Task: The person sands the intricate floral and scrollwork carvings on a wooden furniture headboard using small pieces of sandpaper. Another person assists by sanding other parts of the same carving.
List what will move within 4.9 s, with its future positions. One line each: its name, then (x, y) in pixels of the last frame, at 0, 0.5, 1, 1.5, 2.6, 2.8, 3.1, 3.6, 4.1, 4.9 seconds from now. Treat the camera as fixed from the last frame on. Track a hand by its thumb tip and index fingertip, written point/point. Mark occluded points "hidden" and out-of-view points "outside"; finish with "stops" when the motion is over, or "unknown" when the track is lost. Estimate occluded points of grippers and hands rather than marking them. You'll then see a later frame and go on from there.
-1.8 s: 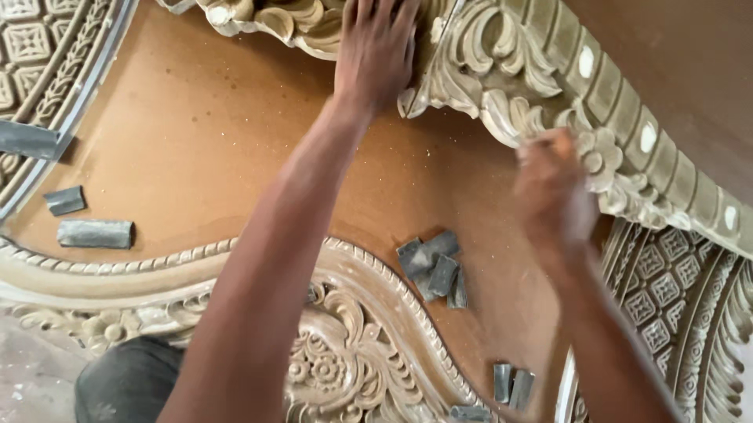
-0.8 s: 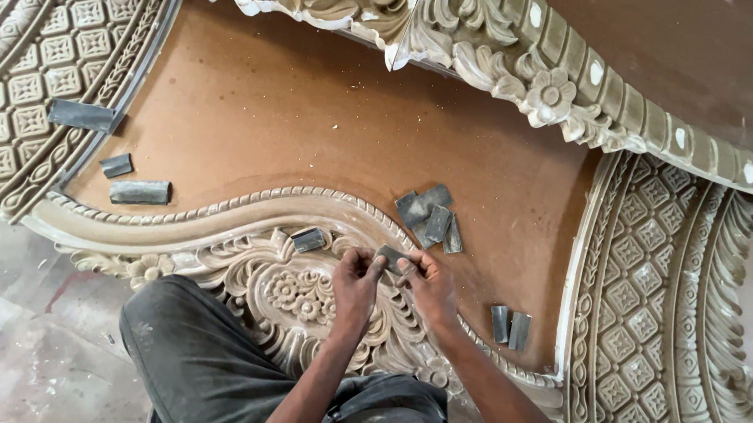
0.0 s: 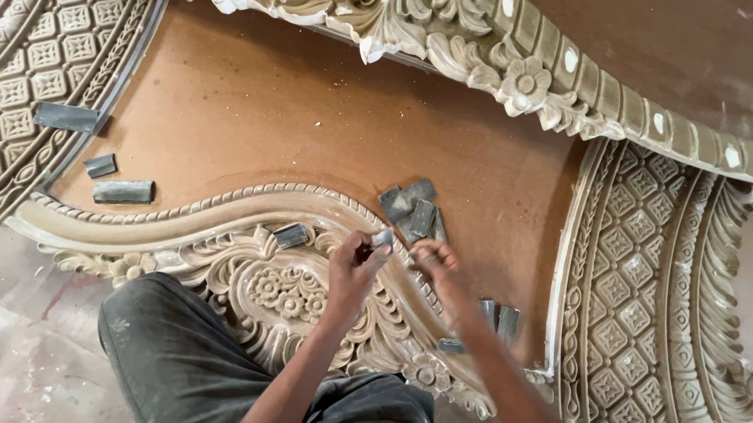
small folded gray sandpaper piece: (381, 240) (438, 167) (494, 97) (499, 99) (508, 99) (505, 101) (501, 103) (511, 99) hidden hidden
left hand: (387, 246)/(378, 252) (473, 125)/(481, 120) (487, 108)/(498, 102) (488, 122)/(501, 121) (494, 115)/(500, 113) (476, 149)/(478, 145) (490, 120)/(500, 114) (498, 121)/(509, 110) (496, 136)/(502, 127) (372, 110)/(380, 101)
right hand: (418, 248)/(413, 244) (626, 69)/(623, 60) (617, 75)/(626, 57) (628, 75)/(633, 61) (633, 74)/(636, 60) (634, 68)/(644, 58) (629, 77)/(635, 58) (629, 81)/(627, 72) (629, 76)/(628, 68) (630, 83)/(623, 75)

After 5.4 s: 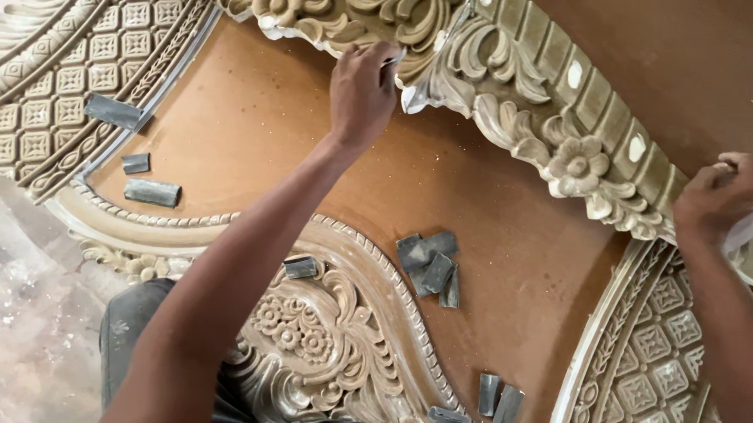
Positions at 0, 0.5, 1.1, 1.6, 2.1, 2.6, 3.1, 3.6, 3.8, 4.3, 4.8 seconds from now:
small folded gray sandpaper piece: (392, 61) (405, 80) hidden hidden (413, 82) (479, 85) (551, 88) (531, 103) (489, 145) (400, 235) (400, 235)
left hand: (394, 63)/(396, 56) (407, 79)/(410, 67) (398, 105)/(405, 82) (412, 108)/(423, 88) (416, 110)/(430, 93) (482, 96)/(498, 79) (535, 104)/(554, 81) (514, 115)/(541, 90) (505, 137)/(531, 115) (397, 262)/(417, 243) (428, 324)/(456, 307)
right hand: (720, 183)/(719, 167) (709, 179)/(706, 165) (648, 162)/(644, 151) (609, 160)/(613, 146) (603, 161)/(613, 145) (589, 152)/(602, 135) (571, 153)/(588, 135) (559, 217)/(579, 202) (491, 286)/(507, 271) (483, 376)/(497, 364) outside/(462, 420)

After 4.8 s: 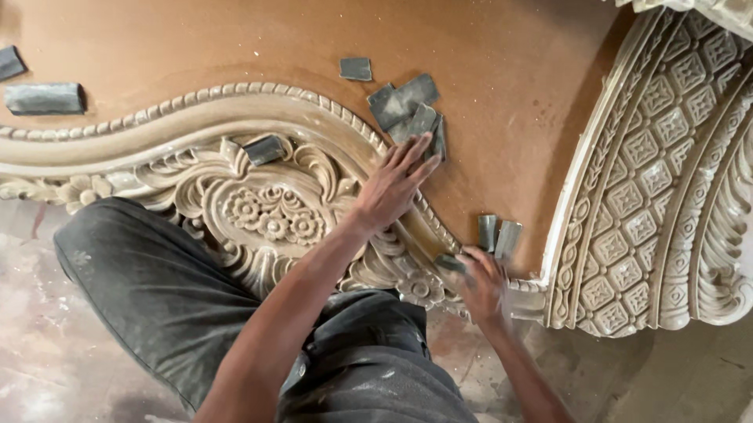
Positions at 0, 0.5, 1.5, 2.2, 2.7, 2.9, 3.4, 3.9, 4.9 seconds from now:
curled dark sandpaper piece: (264, 149) (264, 149) (390, 179) (410, 173) stops
folded gray sandpaper strip: (452, 264) (511, 225) (493, 231) (495, 223) (463, 197) (477, 187) outside outside hidden
left hand: (412, 179)/(438, 153) (359, 180)/(370, 149) (386, 178)/(396, 160) (389, 182)/(389, 162) (450, 203)/(445, 179) (458, 184)/(459, 174) outside outside outside
right hand: (457, 276)/(460, 256) (501, 224)/(516, 205) (427, 219)/(439, 194) (486, 209)/(494, 197) (469, 208)/(471, 206) (479, 192)/(483, 177) outside outside outside

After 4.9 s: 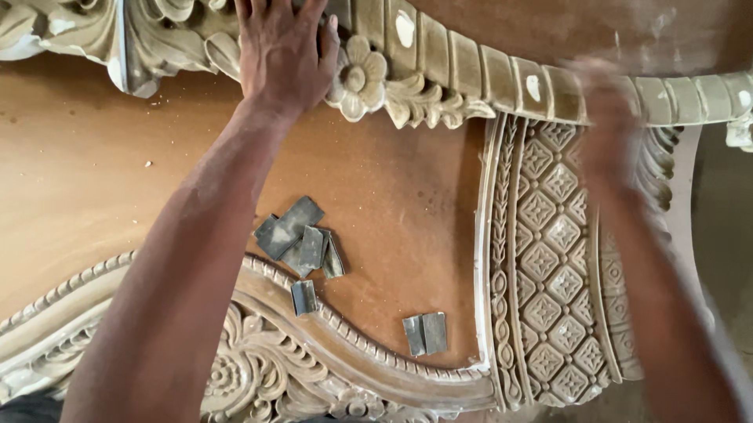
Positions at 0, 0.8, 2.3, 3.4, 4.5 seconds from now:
folded gray sandpaper strip: hidden (705, 95) outside outside (707, 165)
left hand: (333, 27)/outside (332, 34)/outside (346, 15)/outside (568, 92)/(573, 53) (569, 87)/(574, 46)
right hand: (603, 115)/(581, 79) (694, 108)/(712, 88) outside (732, 116)/outside (706, 152)/(731, 159)

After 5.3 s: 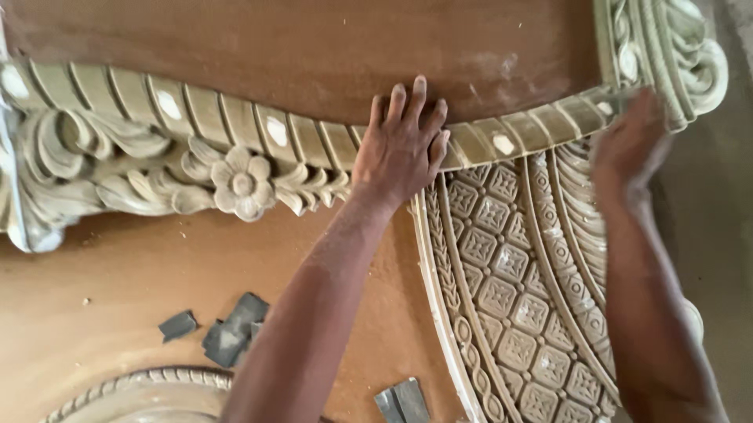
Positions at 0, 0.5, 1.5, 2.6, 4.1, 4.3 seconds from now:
folded gray sandpaper strip: (624, 99) (611, 124) hidden (599, 143) hidden hidden
left hand: (445, 136)/(439, 99) (446, 141)/(440, 106) (445, 141)/(437, 106) (443, 139)/(434, 105) (428, 119)/(421, 101) (421, 112)/(421, 108)
right hand: (642, 118)/(641, 103) (601, 145)/(616, 125) (587, 151)/(598, 110) (594, 179)/(605, 142) (469, 191)/(463, 153) (484, 171)/(489, 145)

